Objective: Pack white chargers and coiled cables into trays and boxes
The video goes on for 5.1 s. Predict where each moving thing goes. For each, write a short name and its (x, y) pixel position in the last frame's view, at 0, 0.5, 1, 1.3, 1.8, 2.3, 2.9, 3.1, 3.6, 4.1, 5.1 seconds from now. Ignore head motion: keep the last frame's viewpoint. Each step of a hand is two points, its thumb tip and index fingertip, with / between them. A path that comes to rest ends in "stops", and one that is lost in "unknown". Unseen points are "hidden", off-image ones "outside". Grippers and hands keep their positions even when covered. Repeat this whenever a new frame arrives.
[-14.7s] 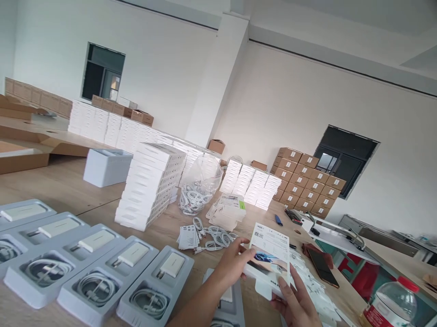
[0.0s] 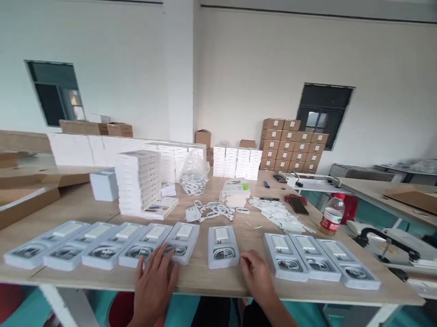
white charger box with green stripe: (236, 189) (236, 189) (236, 189) (236, 189) (231, 185) (243, 209) (241, 234) (240, 236) (242, 236) (242, 242) (238, 243)
plastic tray with charger and coiled cable: (223, 246) (223, 246) (216, 234) (212, 227) (205, 223) stops
right hand: (243, 258)/(237, 260) (243, 257)/(238, 257) (242, 253)/(239, 251) (263, 245)/(264, 236) (241, 184)/(245, 185) (252, 206)/(252, 210) (254, 217)/(251, 217) (253, 223)/(251, 221) (254, 227)/(256, 231) (264, 215)/(260, 215) (251, 209)/(252, 214)

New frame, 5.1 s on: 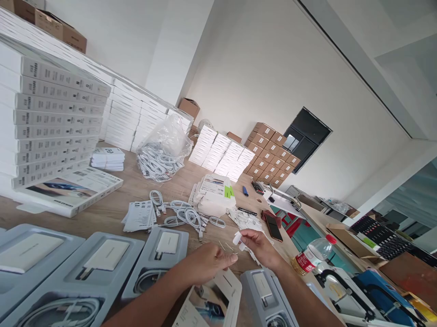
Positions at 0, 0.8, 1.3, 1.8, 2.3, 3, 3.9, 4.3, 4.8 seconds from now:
white charger box with green stripe: (210, 303) (209, 295) (212, 292) (213, 292) (216, 286) (215, 281) (209, 299) stops
small white plastic hang tab: (238, 239) (220, 247) (222, 245) (222, 244) (220, 238) (217, 229) (221, 249) stops
left hand: (235, 256)/(221, 273) (218, 245)/(219, 263) (220, 248)/(221, 258) (220, 247)/(223, 257) (219, 239)/(220, 251) (219, 232)/(218, 242) (220, 253)/(212, 263) stops
right hand: (239, 236)/(234, 239) (226, 244)/(222, 249) (229, 248)/(227, 250) (230, 246)/(227, 249) (229, 233)/(225, 238) (239, 223)/(239, 225) (224, 245)/(224, 257) (224, 247)/(222, 258) (227, 250)/(222, 257)

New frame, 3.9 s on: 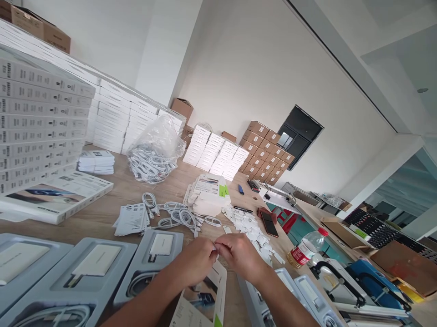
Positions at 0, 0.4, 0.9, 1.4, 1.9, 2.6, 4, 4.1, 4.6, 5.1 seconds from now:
white charger box with green stripe: (203, 298) (203, 298) (203, 298) (201, 293) (203, 291) (210, 282) (210, 276) (212, 275) (214, 272) (216, 270)
small white plastic hang tab: (216, 249) (215, 249) (214, 248) (214, 245) (216, 243) (218, 237) hidden hidden hidden hidden
left hand: (215, 252)/(207, 263) (213, 253)/(205, 260) (212, 254)/(205, 261) (212, 247)/(206, 257) (216, 244)/(214, 257) (214, 244)/(219, 241) (219, 243)/(222, 240) (222, 247)/(225, 239) (222, 240)/(224, 235) (223, 235)/(222, 238)
right hand: (219, 245)/(218, 256) (218, 246)/(217, 257) (222, 249)/(217, 256) (236, 237)/(230, 238) (227, 238)/(222, 236) (237, 248)/(228, 246) (232, 246)/(230, 230) (233, 246)/(231, 225) (235, 243)/(231, 230) (232, 239)/(237, 234)

